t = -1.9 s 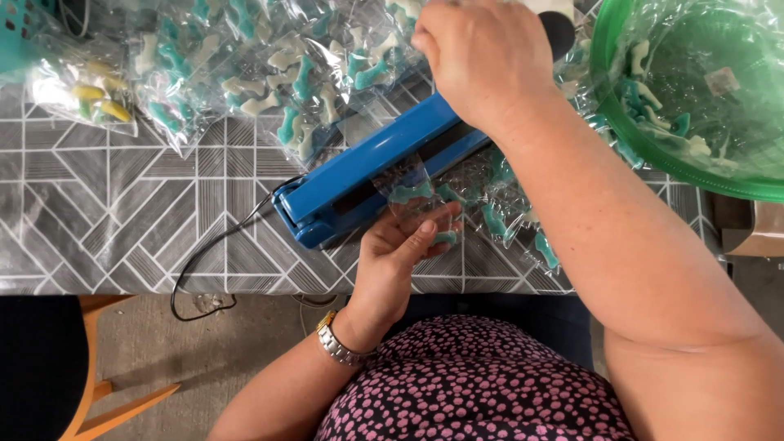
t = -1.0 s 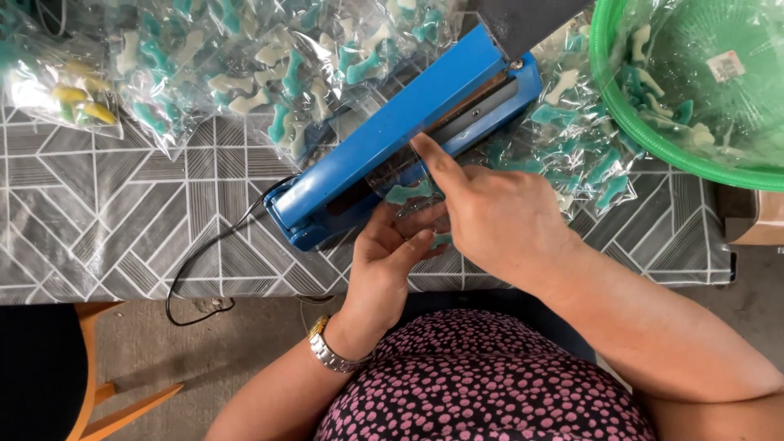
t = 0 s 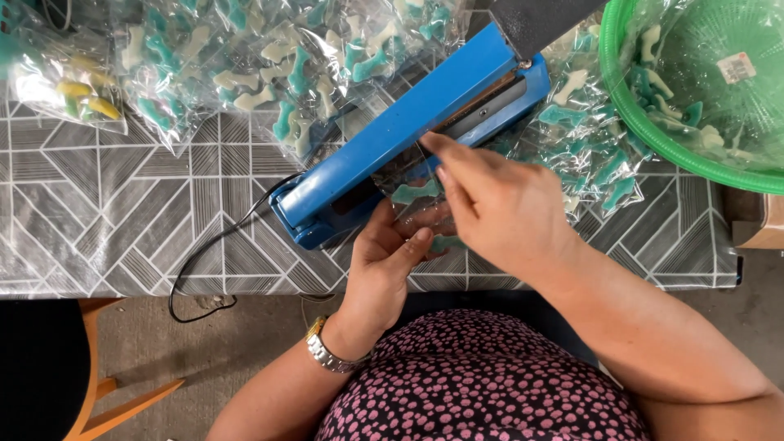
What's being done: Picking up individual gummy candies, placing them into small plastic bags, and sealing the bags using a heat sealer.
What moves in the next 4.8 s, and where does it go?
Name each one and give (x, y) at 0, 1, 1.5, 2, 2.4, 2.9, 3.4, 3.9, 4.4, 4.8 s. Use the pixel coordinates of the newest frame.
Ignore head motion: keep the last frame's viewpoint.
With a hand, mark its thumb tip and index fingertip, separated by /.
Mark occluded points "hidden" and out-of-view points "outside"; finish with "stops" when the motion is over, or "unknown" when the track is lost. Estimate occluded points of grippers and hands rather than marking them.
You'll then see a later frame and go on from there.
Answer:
clear plastic bag strip with gummies: (420, 205) (421, 200) (433, 208) (480, 209) (487, 207) (476, 237) (487, 207) (493, 213) (491, 218) (487, 219)
teal gummy candy: hidden hidden hidden hidden hidden hidden (673, 67) (548, 162) (516, 192) (522, 202)
left hand: (427, 229)/(423, 203) (415, 212)/(401, 159) (431, 224)/(419, 168) (459, 258)/(458, 254) (474, 199)/(472, 193) (472, 195)/(467, 203) (480, 193)/(474, 211) (495, 201)/(488, 215) (492, 195)/(494, 191) (494, 198)/(497, 165)
right hand: (442, 168)/(424, 143) (473, 166)/(456, 157) (465, 165)/(448, 161) (508, 165)/(508, 155) (530, 170)/(524, 153) (680, 83)/(658, 66) (670, 67)/(686, 37) (547, 166)/(565, 129) (528, 183)/(517, 172) (499, 211)/(503, 184)

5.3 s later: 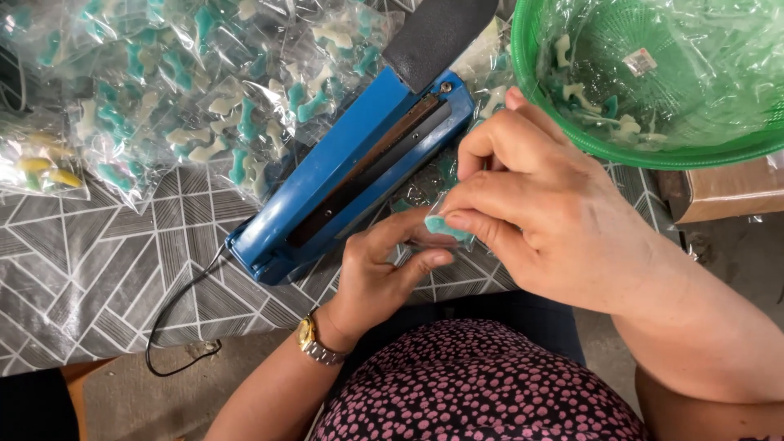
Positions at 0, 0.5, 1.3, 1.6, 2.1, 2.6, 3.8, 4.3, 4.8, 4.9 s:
blue heat sealer with black-handled lever: (353, 141) (353, 141) (353, 141) (353, 141) (353, 141) (353, 141) (353, 141) (357, 156) (360, 165) (358, 165)
clear plastic bag strip with gummies: (439, 233) (421, 234) (379, 217) (382, 220) (365, 225) (366, 222) (376, 223) stops
teal gummy candy: (446, 228) (411, 223) (372, 218) (376, 210) (358, 216) (353, 210) (360, 206) stops
left hand: (445, 260)/(439, 211) (418, 224)/(416, 203) (347, 228)/(359, 210) (372, 251)/(362, 206) (366, 263)/(342, 198) (382, 268)/(365, 231) (357, 229)/(385, 220) (357, 227)/(390, 216) stops
right hand: (450, 210)/(449, 209) (426, 211)/(430, 205) (369, 193)/(383, 170) (362, 185)/(376, 161) (353, 198)/(350, 193) (368, 197)/(349, 184) (376, 193)/(355, 165) unknown

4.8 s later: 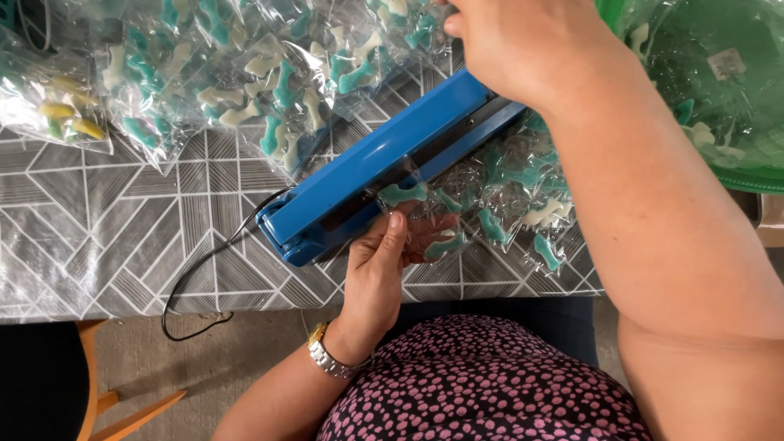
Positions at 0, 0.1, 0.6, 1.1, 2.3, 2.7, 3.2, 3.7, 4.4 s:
clear plastic bag strip with gummies: (418, 212) (416, 212) (414, 211) (416, 212) (417, 211) (416, 213) (415, 212) (416, 213) (394, 197)
teal gummy candy: (403, 194) (402, 192) (399, 193) (400, 194) (401, 193) (400, 193) (400, 192) (401, 193) (383, 195)
left hand: (398, 217)/(430, 204) (399, 217)/(429, 201) (416, 223)/(434, 201) (413, 217)/(436, 203) (429, 220)/(443, 196) (425, 219)/(440, 196) (420, 215)/(441, 202) (417, 220)/(434, 198) (417, 232)/(426, 226)
right hand: (457, 26)/(454, 11) (453, 27)/(447, 18) (474, 25)/(471, 45) (458, 22)/(449, 27) (453, 25)/(441, 15) (455, 26)/(441, 14) (452, 23)/(446, 30) unknown

